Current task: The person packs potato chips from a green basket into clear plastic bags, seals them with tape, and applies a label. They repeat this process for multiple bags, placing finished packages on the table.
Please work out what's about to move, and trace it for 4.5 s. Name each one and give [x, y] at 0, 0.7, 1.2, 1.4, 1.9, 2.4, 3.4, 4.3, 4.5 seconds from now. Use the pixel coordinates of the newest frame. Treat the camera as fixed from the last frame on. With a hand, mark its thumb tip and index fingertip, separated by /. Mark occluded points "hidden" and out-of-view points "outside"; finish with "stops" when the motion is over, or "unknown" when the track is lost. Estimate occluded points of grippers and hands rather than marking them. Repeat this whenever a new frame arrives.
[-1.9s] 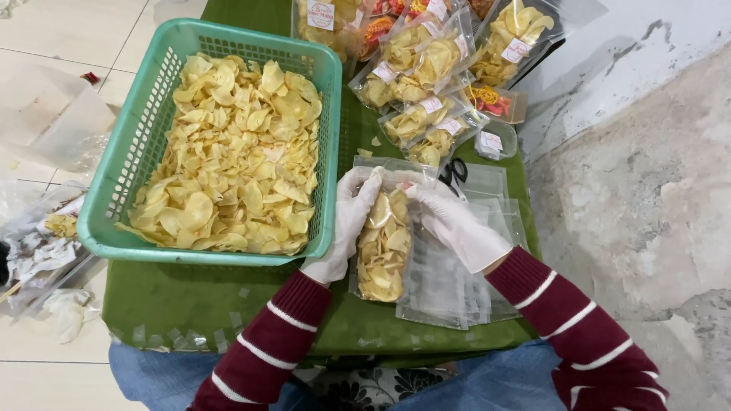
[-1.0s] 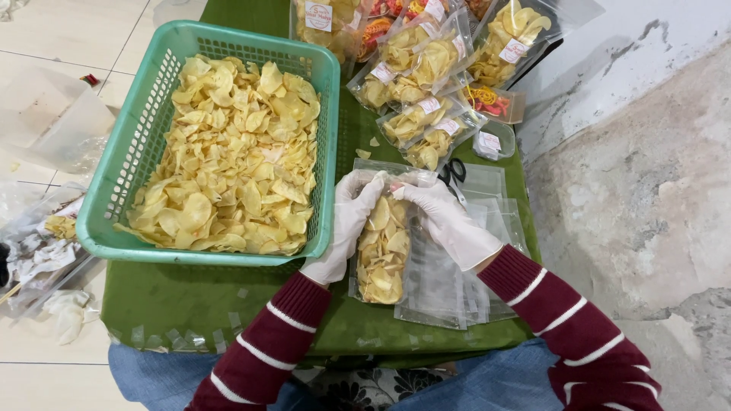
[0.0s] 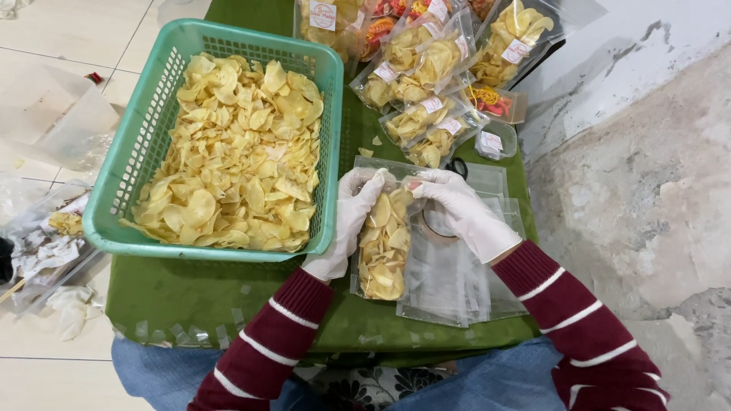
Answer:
right hand: [406, 191]/[409, 182] [404, 191]/[408, 180] [398, 191]/[404, 182] [395, 193]/[402, 183] [406, 194]/[410, 185] [405, 189]/[410, 181] [389, 188]/[397, 183] stops

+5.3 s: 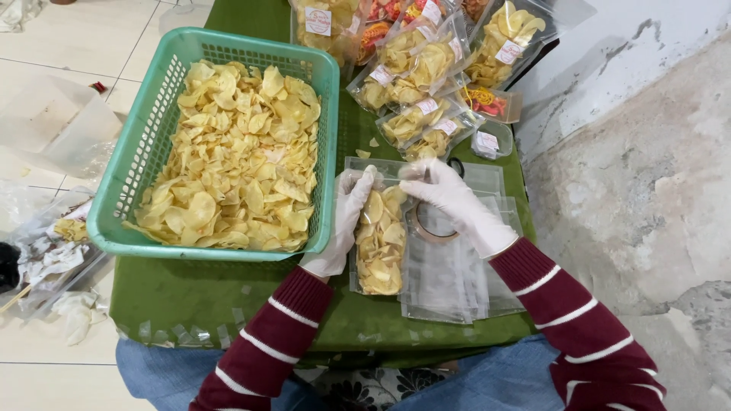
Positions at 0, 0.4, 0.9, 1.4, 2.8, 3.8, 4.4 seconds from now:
left hand: [375, 170]/[381, 182] [366, 168]/[375, 153] [368, 171]/[375, 151] [375, 173]/[380, 154] [366, 171]/[368, 143] [365, 171]/[371, 146] [377, 177]/[378, 180]
right hand: [398, 186]/[406, 171] [387, 187]/[387, 179] [395, 179]/[392, 179] [390, 184]/[385, 181] [373, 182]/[373, 179] [397, 185]/[391, 187] [412, 201]/[404, 176]

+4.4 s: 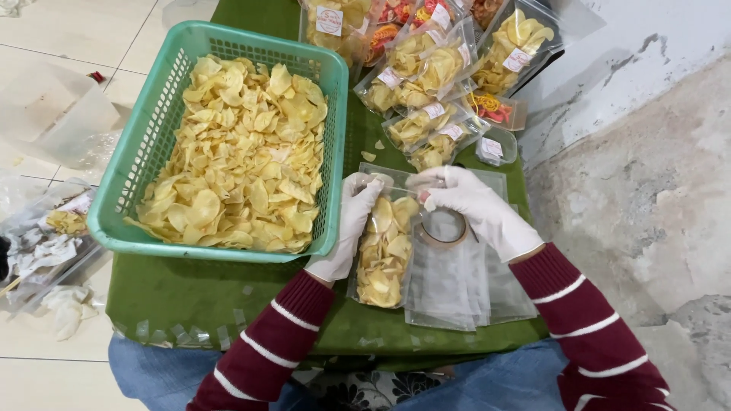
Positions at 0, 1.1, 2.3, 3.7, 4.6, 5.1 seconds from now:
left hand: [387, 180]/[388, 182] [384, 175]/[380, 186] [391, 176]/[385, 185] [381, 170]/[391, 184] [398, 186]/[394, 183] [405, 192]/[402, 188]
right hand: [421, 205]/[412, 179] [419, 205]/[418, 190] [411, 201]/[410, 189] [404, 205]/[405, 192] [411, 207]/[410, 196] [398, 207]/[403, 196]

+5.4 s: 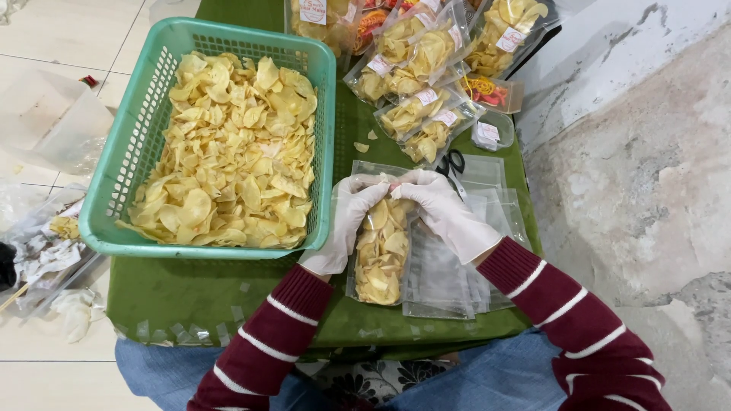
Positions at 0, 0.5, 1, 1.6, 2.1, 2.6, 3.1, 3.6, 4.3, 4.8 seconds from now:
left hand: [400, 185]/[398, 181] [394, 183]/[389, 179] [397, 183]/[392, 181] [392, 179]/[385, 175] [390, 179]/[383, 178] [386, 180]/[381, 177] [386, 177]/[382, 174] [384, 172]/[384, 170] [387, 176]/[380, 172] [388, 178]/[378, 171]
right hand: [391, 198]/[396, 186] [395, 201]/[396, 192] [392, 200]/[394, 188] [401, 199]/[399, 185] [404, 198]/[403, 185] [413, 198]/[409, 183] [407, 191]/[407, 181] [400, 184]/[404, 182] [399, 182]/[404, 175] [394, 184]/[399, 179]

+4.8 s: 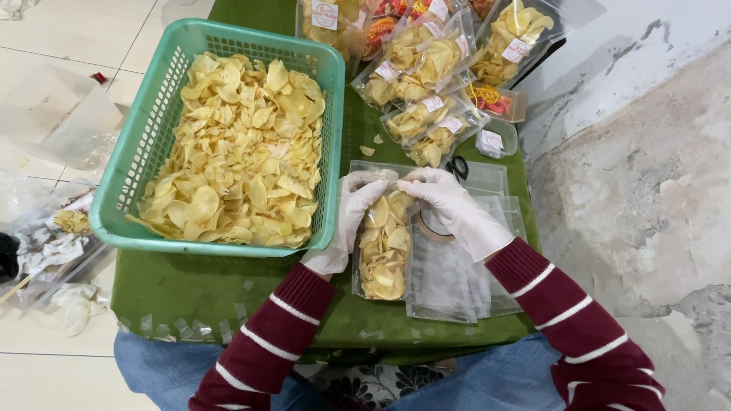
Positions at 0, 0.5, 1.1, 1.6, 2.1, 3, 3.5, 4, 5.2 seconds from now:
left hand: [393, 181]/[383, 174] [389, 171]/[381, 171] [374, 172]/[381, 182] [396, 175]/[392, 182] [395, 177]/[395, 183] [389, 175]/[388, 179] [384, 179]/[385, 190] [385, 180]/[385, 190] [374, 177]/[379, 179]
right hand: [397, 188]/[403, 183] [392, 189]/[399, 182] [394, 189]/[401, 183] [393, 187]/[401, 181] [391, 190]/[397, 181] [403, 182]/[399, 164] [395, 190]/[394, 183] [400, 186]/[397, 187] [408, 180]/[397, 178]

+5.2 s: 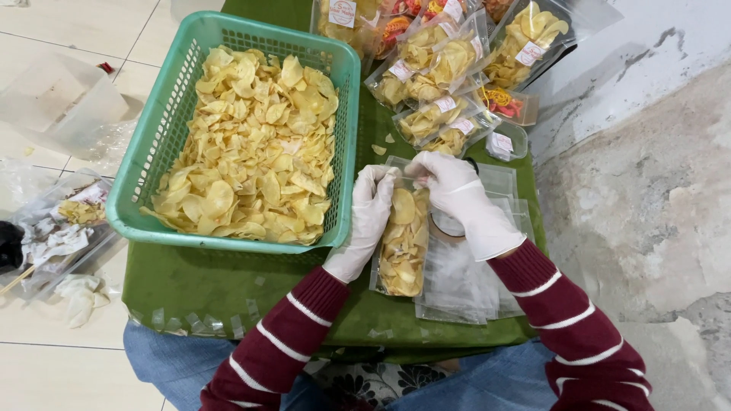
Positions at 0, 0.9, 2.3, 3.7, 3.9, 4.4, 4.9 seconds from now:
clear plastic bag of potato chips: [404, 229] [404, 230] [404, 230] [405, 233] [408, 232] [407, 227] [410, 213]
left hand: [390, 175]/[395, 176] [387, 174]/[394, 175] [387, 173]/[396, 173] [393, 177]/[401, 178] [408, 175]/[406, 172] [413, 181]/[404, 164] [417, 183]/[393, 144]
right hand: [422, 179]/[410, 177] [423, 184]/[426, 181] [429, 184]/[426, 182] [419, 183]/[413, 183] [419, 180]/[412, 181] [475, 138]/[496, 69] [513, 138]/[511, 136]

